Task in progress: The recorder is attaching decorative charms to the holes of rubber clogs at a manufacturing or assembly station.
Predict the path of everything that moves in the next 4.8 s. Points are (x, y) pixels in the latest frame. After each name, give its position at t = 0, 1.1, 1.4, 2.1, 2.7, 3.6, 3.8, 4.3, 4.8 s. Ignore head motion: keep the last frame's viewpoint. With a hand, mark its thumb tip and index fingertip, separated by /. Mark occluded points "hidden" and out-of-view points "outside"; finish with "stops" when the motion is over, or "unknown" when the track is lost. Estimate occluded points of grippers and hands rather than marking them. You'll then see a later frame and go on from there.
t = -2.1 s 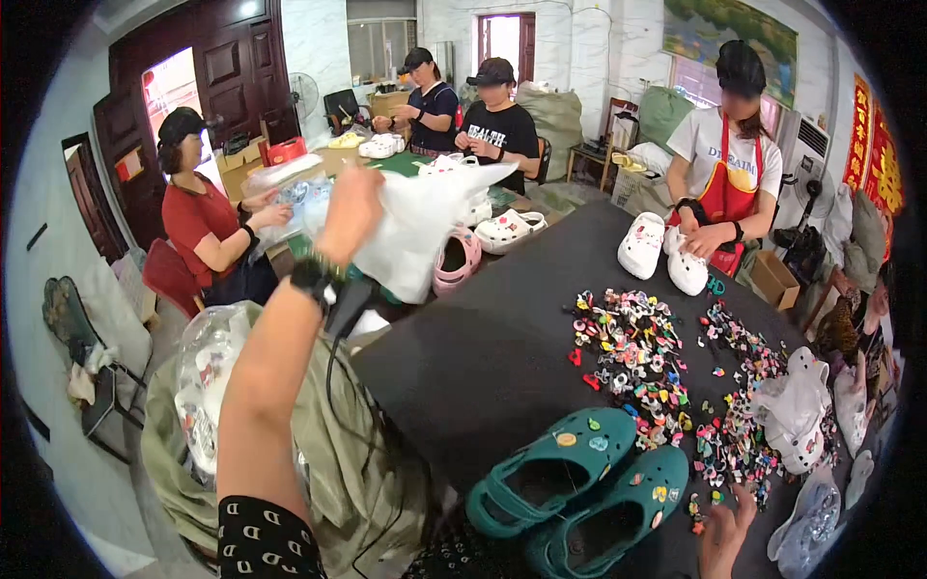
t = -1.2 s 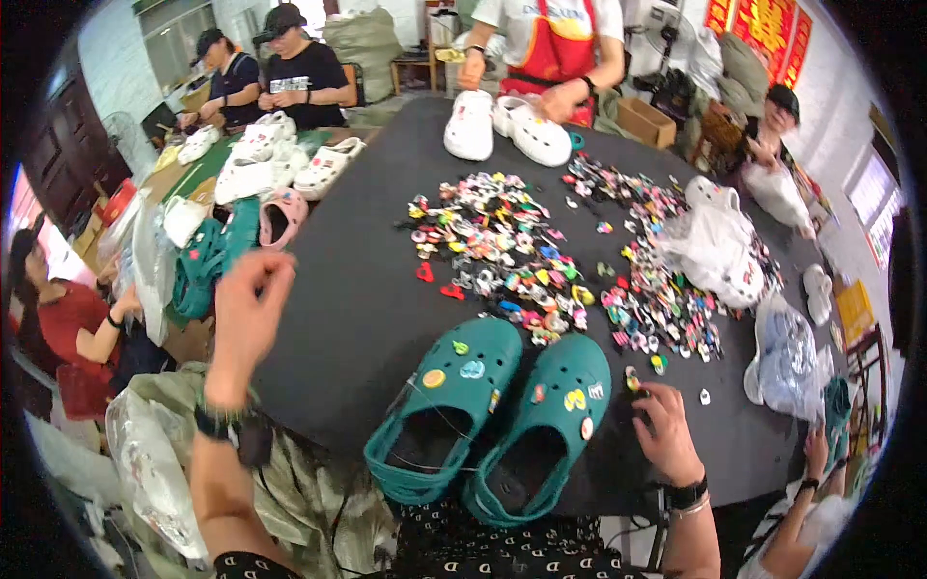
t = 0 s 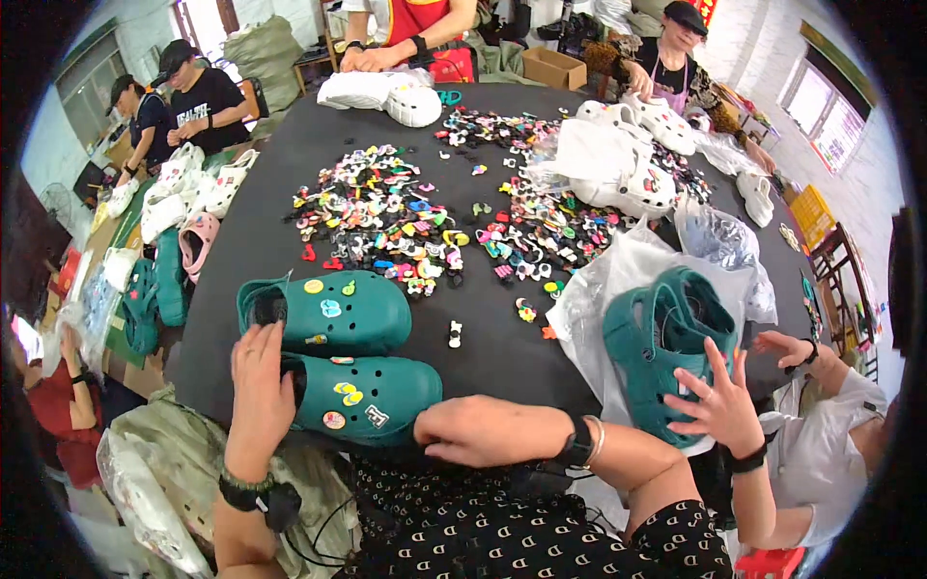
teal clog: (355, 400) (351, 400) (349, 404) (338, 412) (339, 421) (321, 401) stops
round pink and white charm: (526, 310) (518, 289) (435, 301) (369, 388) (382, 411) (340, 385) stops
orange and white oblong charm: (455, 334) (455, 334) (455, 334) (455, 334) (455, 334) (455, 334) (455, 334) (449, 316) (388, 308)
left hand: (281, 375)/(282, 337) (356, 384)/(364, 367) (352, 396)/(362, 375) (351, 406)/(362, 380) (368, 434)/(377, 398) (293, 382)/(266, 391) (270, 333)/(243, 325) (323, 294)/(300, 315) (330, 299)/(303, 315)
right hand: (435, 456)/(432, 442) (516, 298)/(523, 289) (450, 311)/(445, 301) (380, 387)/(380, 374) (394, 413)/(366, 368) (452, 379)/(442, 358) (473, 343)/(455, 317) (458, 330)/(459, 320) (396, 319)/(394, 304)

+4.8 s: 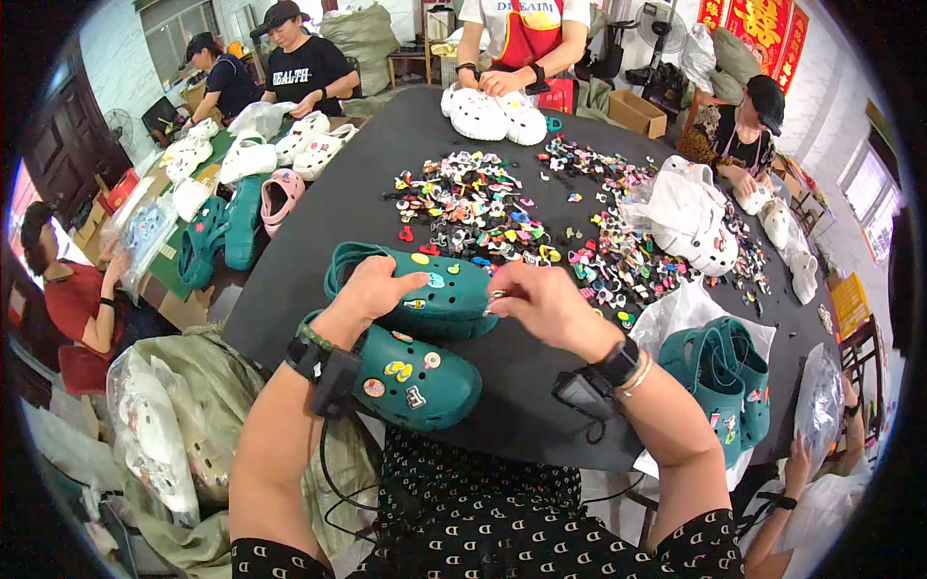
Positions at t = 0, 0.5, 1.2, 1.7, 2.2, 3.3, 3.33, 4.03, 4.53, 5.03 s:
teal clog: (416, 291) (412, 291) (415, 292) (423, 289) (408, 279) (283, 241) (279, 235) (214, 170) (241, 163) hidden
teal clog: (400, 376) (400, 376) (400, 376) (400, 376) (400, 376) (310, 300) (307, 292) (267, 160) (280, 146) hidden
round pink and white charm: (432, 360) (432, 360) (432, 360) (432, 360) (432, 360) (344, 236) (338, 229) hidden hidden hidden
orange and white oblong charm: (494, 298) (456, 305) (455, 307) (460, 299) (456, 278) (321, 223) (316, 216) hidden hidden hidden
left hand: (425, 280)/(390, 290) (432, 282)/(395, 289) (431, 284)/(398, 291) (390, 277)/(372, 289) (340, 330)/(346, 289) (273, 290)/(257, 287) (269, 283)/(253, 281) (227, 170)/(217, 163) (340, 303)/(334, 276) (410, 362)/(410, 338)
right hand: (495, 311)/(496, 297) (458, 304)/(464, 292) (454, 311)/(461, 252) (481, 322)/(494, 273) (546, 399)/(547, 368) (549, 398)/(548, 373) (549, 398)/(548, 373) (552, 399)/(551, 375) (538, 404)/(540, 379) (626, 392)/(634, 369)

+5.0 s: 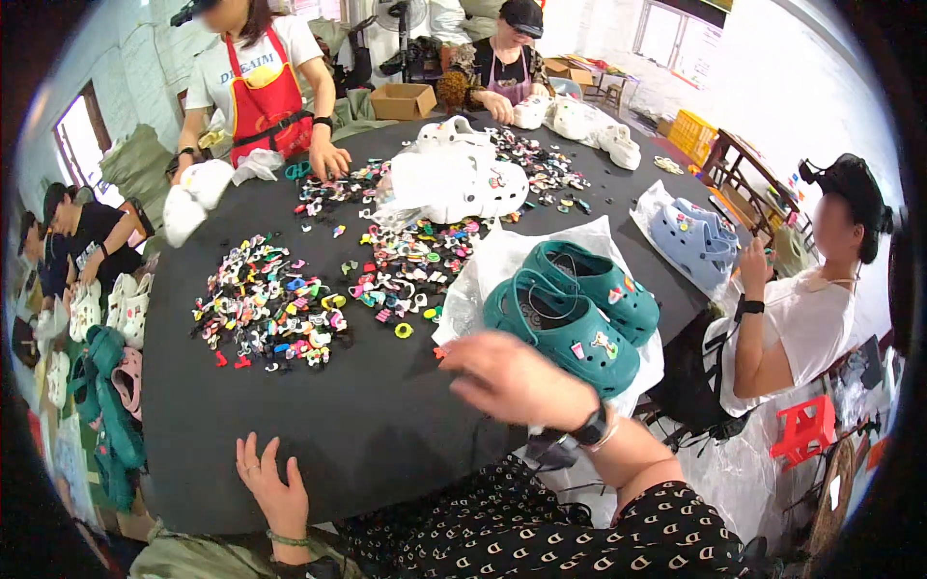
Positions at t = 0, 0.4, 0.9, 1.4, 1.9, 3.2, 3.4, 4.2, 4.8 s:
teal clog: (597, 289) (578, 273) (578, 294) (606, 296) (422, 362) (303, 430) stops
teal clog: (562, 334) (554, 339) (565, 370) (620, 389) (520, 425) (391, 407) (393, 400) (389, 425) (384, 428)
white packaging bag: (514, 282) (514, 282) (537, 268) (478, 312) (256, 450) hidden (62, 394) (63, 459) (63, 459)
left hand: (289, 463)/(274, 445) (418, 402)/(407, 370) (501, 287)/(467, 301) (409, 321)/(404, 286) (214, 512)/(212, 508) unknown
right hand: (463, 389)/(453, 365) (559, 310)/(577, 278) (580, 342)/(570, 320) (657, 350)/(648, 330) (512, 376)/(481, 370) (394, 447)/(360, 442) (396, 448)/(363, 442) (387, 458)/(357, 455) (456, 426)/(447, 409)

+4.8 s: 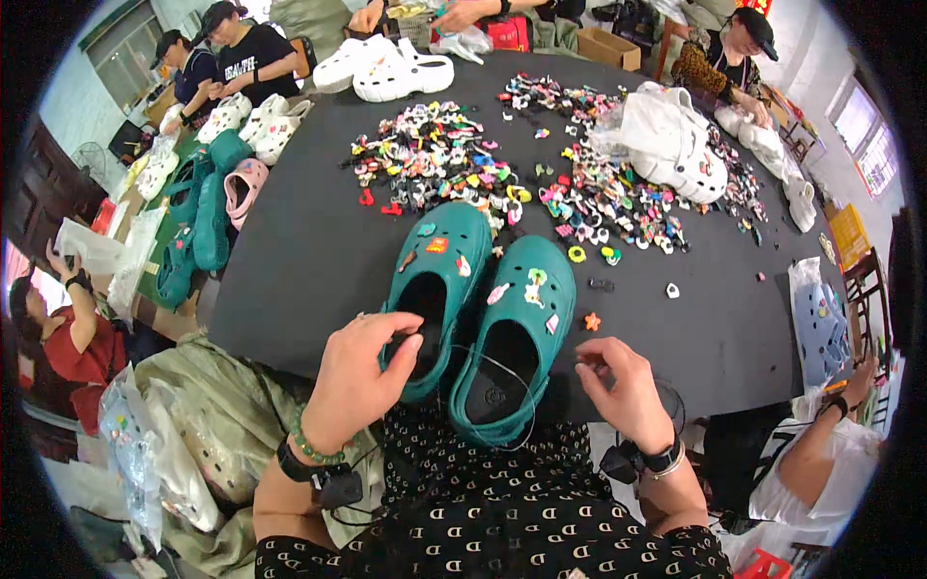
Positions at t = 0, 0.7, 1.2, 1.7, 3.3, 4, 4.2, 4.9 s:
teal clog: (436, 294) (422, 244) (390, 248) stops
teal clog: (514, 339) (450, 328) (412, 325) (397, 329) (374, 345) (382, 343) (375, 338) (362, 337)
orange starfish charm: (591, 321) (591, 321) (592, 320) (588, 329) (434, 352) (431, 345) (406, 352) (380, 344)
left hand: (415, 341)/(415, 321) (396, 317)/(396, 289) (330, 311)/(341, 268) (384, 315)/(377, 316) (412, 344)/(416, 318) (409, 339)/(408, 317) (379, 333)/(367, 329) (367, 233)/(347, 253)
right hand: (582, 371)/(585, 350) (468, 438)/(454, 380) (586, 329)/(594, 302) (592, 339)/(599, 321) (451, 345)/(429, 275) (448, 346)/(430, 288) (503, 305)/(506, 261) (568, 275)/(588, 252)

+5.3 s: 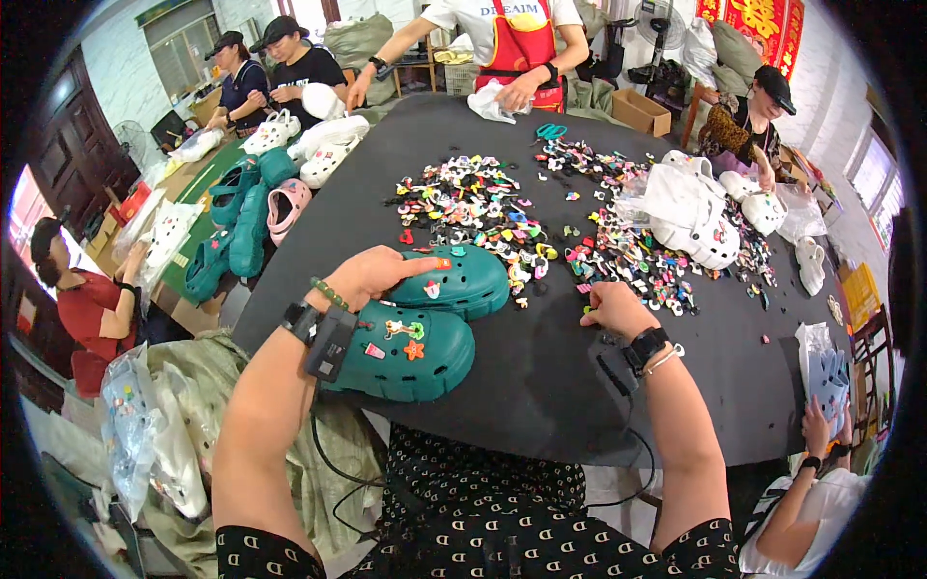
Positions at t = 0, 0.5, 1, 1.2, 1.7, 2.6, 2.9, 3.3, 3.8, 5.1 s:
teal clog: (435, 282) (420, 287) (417, 287) (417, 289) (420, 291) (426, 285) (417, 283) (416, 284) (272, 193) (202, 222)
teal clog: (394, 352) (394, 352) (394, 352) (394, 352) (394, 352) (394, 352) (394, 352) (391, 357) (305, 223) (242, 215)
orange starfish charm: (414, 350) (414, 350) (414, 350) (414, 350) (414, 350) (414, 350) (414, 350) (417, 366) (304, 174) hidden
yellow-green ring charm: (588, 310) (479, 307) (464, 303) (468, 306) (470, 312) (464, 282) (462, 277) (466, 282) hidden hidden
left hand: (437, 263)/(417, 292) (431, 293)/(394, 309) (432, 295)/(395, 309) (432, 295)/(395, 310) (433, 299)/(394, 314) (393, 286)/(386, 293) (344, 340)/(357, 289) (352, 331)/(357, 317) (267, 235)/(254, 225) (153, 173)/(152, 169)
right hand: (584, 323)/(599, 309) (491, 309)/(489, 300) (471, 306)/(473, 287) (476, 295)/(479, 237) (472, 311)/(466, 242) (493, 325)/(504, 265) (549, 382)/(552, 343) (563, 399)/(562, 372) (564, 391)/(564, 370) (573, 390)/(570, 372)

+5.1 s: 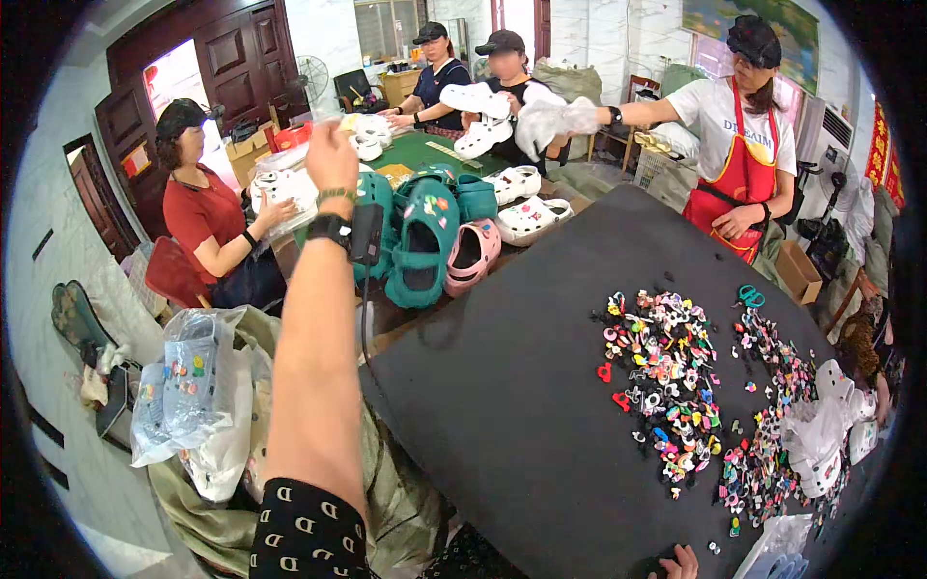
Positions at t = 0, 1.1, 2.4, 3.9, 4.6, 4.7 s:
teal clog: (371, 224) (370, 221) (374, 167) hidden hidden hidden
teal clog: (423, 242) (436, 266) (392, 385) stops
left hand: (332, 137)/(331, 130) (426, 299)/(397, 248) (404, 213)/(399, 204) (592, 531)/(604, 512) outside/(737, 577) outside/(739, 578)

